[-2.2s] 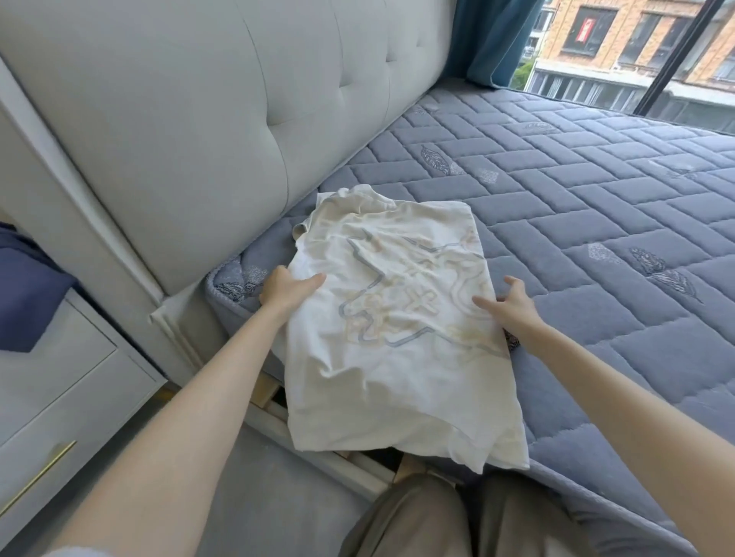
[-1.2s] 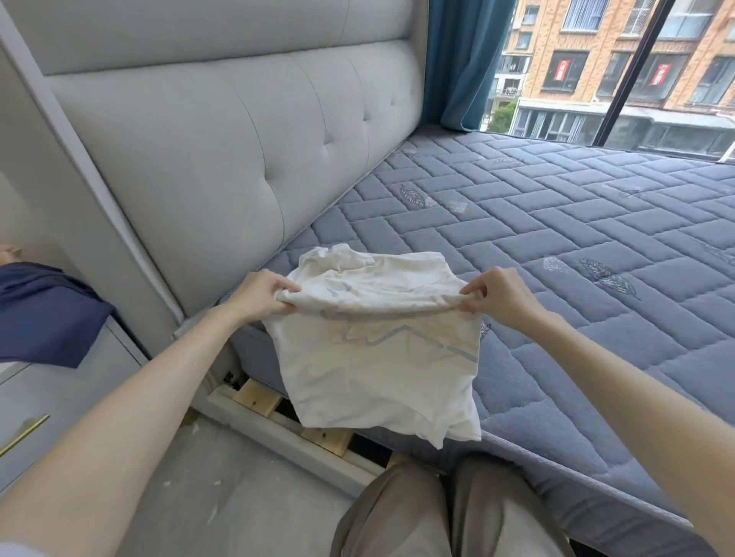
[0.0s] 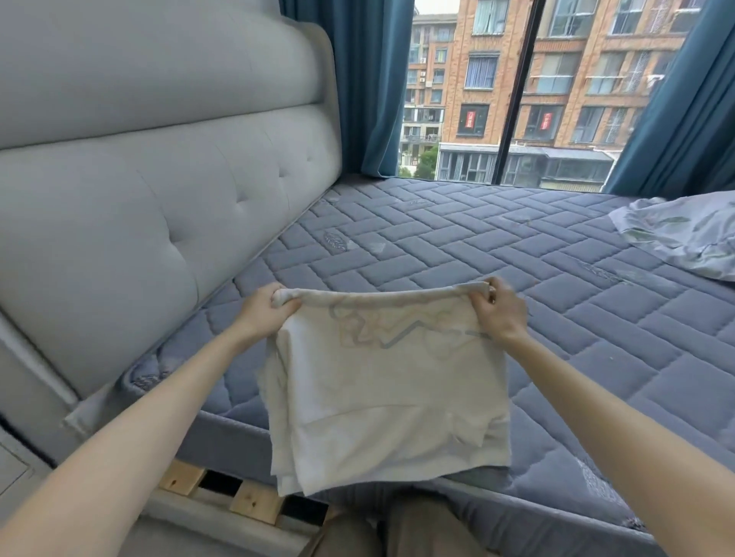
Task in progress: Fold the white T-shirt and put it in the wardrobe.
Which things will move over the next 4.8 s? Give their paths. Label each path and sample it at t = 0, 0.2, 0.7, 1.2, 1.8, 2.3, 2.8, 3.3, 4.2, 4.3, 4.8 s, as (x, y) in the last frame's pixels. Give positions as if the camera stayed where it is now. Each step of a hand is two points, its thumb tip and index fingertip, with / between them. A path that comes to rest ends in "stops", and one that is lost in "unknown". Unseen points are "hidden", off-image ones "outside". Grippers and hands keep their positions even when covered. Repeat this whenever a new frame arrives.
white T-shirt: (390, 379) (386, 388) (380, 388) (389, 391) (391, 308) (387, 346) (383, 397) (381, 396) (281, 172) (226, 87) outside
left hand: (299, 299)/(290, 306) (311, 313)/(302, 318) (365, 334)/(362, 321) (377, 334)/(366, 338) (322, 247)/(315, 254) (306, 261)/(303, 283) (334, 364)/(313, 354) (331, 367)/(317, 381) (192, 132)/(191, 142) (109, 37)/(112, 56) unknown
right hand: (473, 290)/(475, 292) (467, 304)/(464, 303) (383, 448)/(374, 411) (408, 448)/(387, 427) (490, 306)/(446, 287) (477, 313)/(454, 294) (423, 378)/(426, 357) (421, 351)/(443, 364) (346, 138)/(363, 131) (301, 51)/(324, 50) outside

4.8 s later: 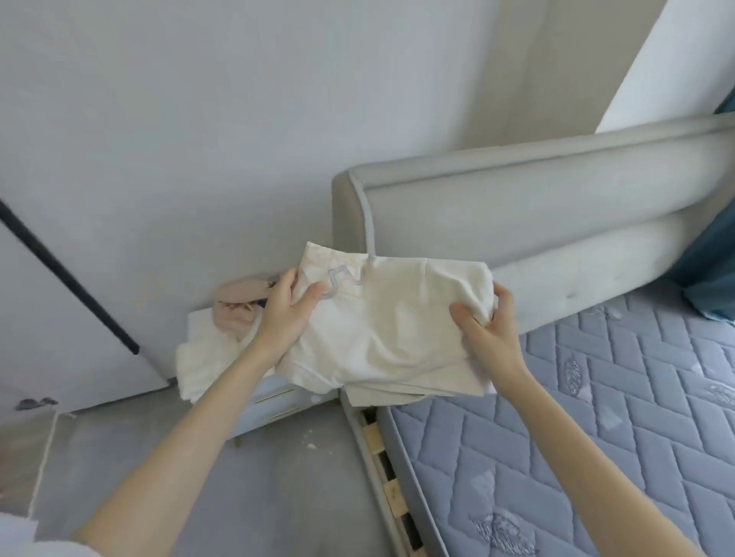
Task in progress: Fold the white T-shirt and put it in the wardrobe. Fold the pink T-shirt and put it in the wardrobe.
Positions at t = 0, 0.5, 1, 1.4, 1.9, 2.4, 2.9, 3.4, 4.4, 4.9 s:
white T-shirt: (390, 325) (107, 381) outside outside outside outside outside outside hidden hidden
left hand: (326, 282)/(321, 283) outside outside outside outside outside outside outside (167, 300)/(172, 292) (210, 326)/(208, 320)
right hand: (455, 303)/(482, 282) (146, 323)/(179, 278) outside outside outside outside outside outside (242, 291)/(241, 286) (259, 293)/(258, 283)

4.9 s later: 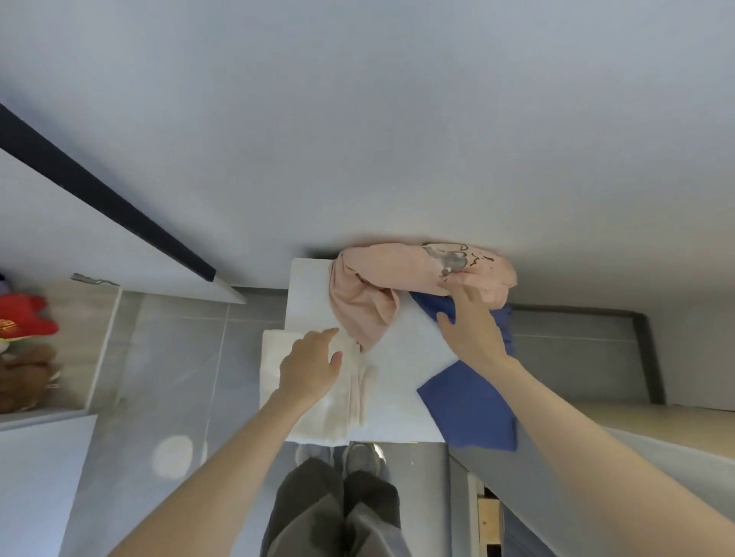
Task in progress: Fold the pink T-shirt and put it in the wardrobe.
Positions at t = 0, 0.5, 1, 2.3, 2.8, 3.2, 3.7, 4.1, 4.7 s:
pink T-shirt with cartoon print: (404, 273) (401, 270) (447, 224) outside outside outside outside outside outside
left hand: (338, 346)/(335, 320) (332, 364)/(329, 332) (396, 255)/(342, 166) unknown
right hand: (443, 314)/(445, 285) (435, 260)/(434, 259) (525, 142)/(521, 140) unknown

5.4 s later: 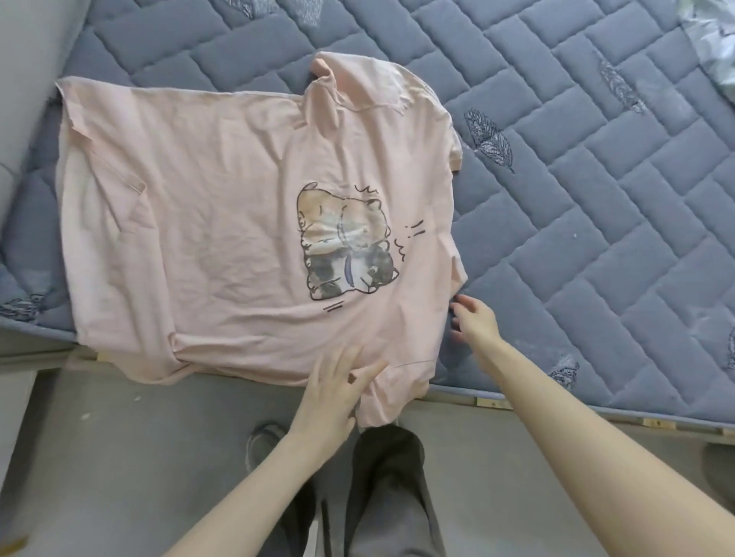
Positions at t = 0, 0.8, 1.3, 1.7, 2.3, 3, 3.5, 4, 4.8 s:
pink T-shirt with cartoon print: (270, 230) (289, 232) (290, 240) (289, 236) (281, 226) (283, 238) (283, 238) (287, 218) (281, 240)
left hand: (339, 445)/(380, 370) (352, 381)/(371, 366) (357, 402)/(381, 378) (360, 380)/(377, 381) (376, 346)/(367, 358) (348, 317)/(331, 310) (317, 118)/(301, 108) (347, 64)/(338, 75) (317, 143)/(333, 140)
right hand: (456, 307)/(452, 297) (452, 326)/(451, 336) (464, 395)/(462, 397) (489, 362)/(504, 386) (450, 315)/(454, 314) (484, 280)/(478, 269) (427, 108)/(430, 95) (393, 72)/(395, 77) (365, 123)/(367, 113)

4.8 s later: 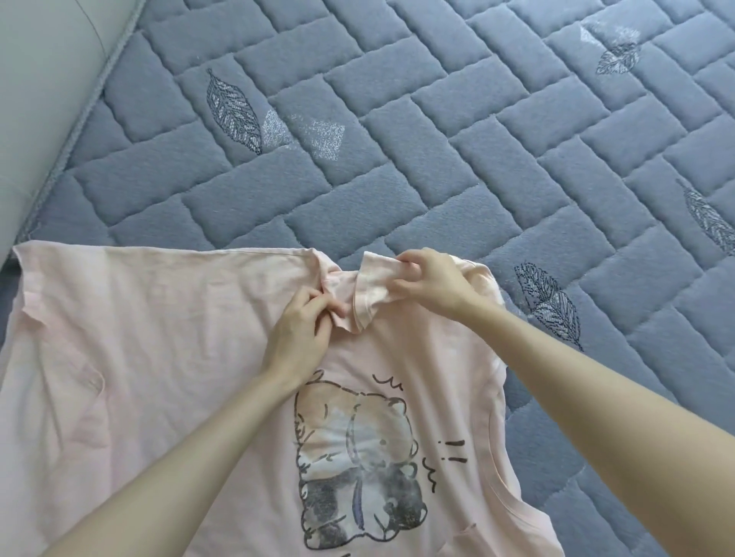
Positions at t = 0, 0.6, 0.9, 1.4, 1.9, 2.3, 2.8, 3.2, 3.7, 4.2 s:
pink T-shirt with cartoon print: (276, 413) (275, 420) (274, 416) (272, 419) (272, 419) (282, 434) (278, 447) (327, 461) (382, 491) (311, 466)
left hand: (325, 315)/(345, 313) (355, 288)/(329, 289) (332, 248)/(329, 266) (389, 317)/(364, 291) (514, 509)/(472, 480) outside outside/(489, 539) outside outside outside
right hand: (388, 286)/(391, 268) (471, 311)/(473, 299) (470, 257)/(470, 275) (509, 304)/(519, 282) (512, 340)/(535, 316) (461, 332)/(490, 302) (457, 320)/(460, 310) (569, 333)/(561, 319) (618, 355)/(611, 336) (372, 324)/(376, 302)

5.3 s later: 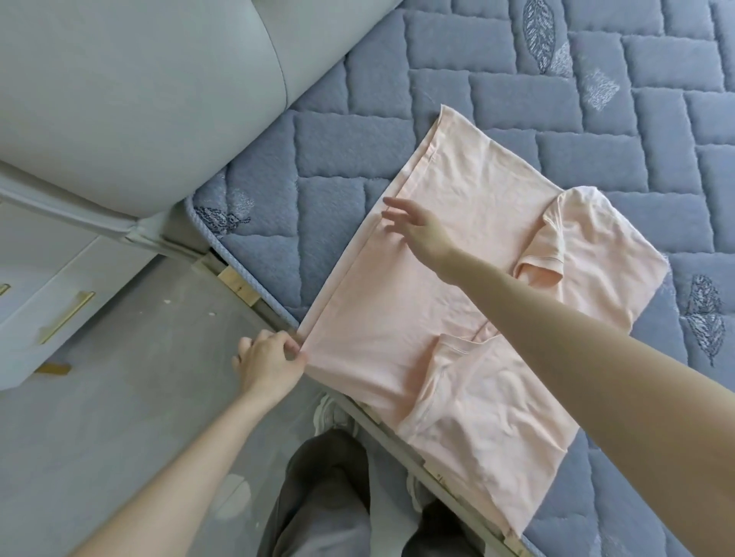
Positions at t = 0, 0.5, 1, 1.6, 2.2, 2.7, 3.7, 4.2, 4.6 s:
pink T-shirt with cartoon print: (471, 322) (484, 317) (474, 318) (553, 362) (517, 357) (461, 324) (497, 335) outside hidden
left hand: (300, 349)/(295, 350) (479, 386)/(471, 365) (548, 507)/(521, 425) (583, 506)/(599, 467) (435, 419)/(438, 446) (378, 337)/(365, 311) (437, 289)/(409, 261) (434, 518)/(426, 515) unknown
right hand: (402, 223)/(385, 204) (595, 284)/(592, 268) (618, 297)/(644, 294) outside/(721, 329) (633, 200)/(606, 233) (532, 272)/(536, 249) (590, 361)/(647, 336) outside unknown

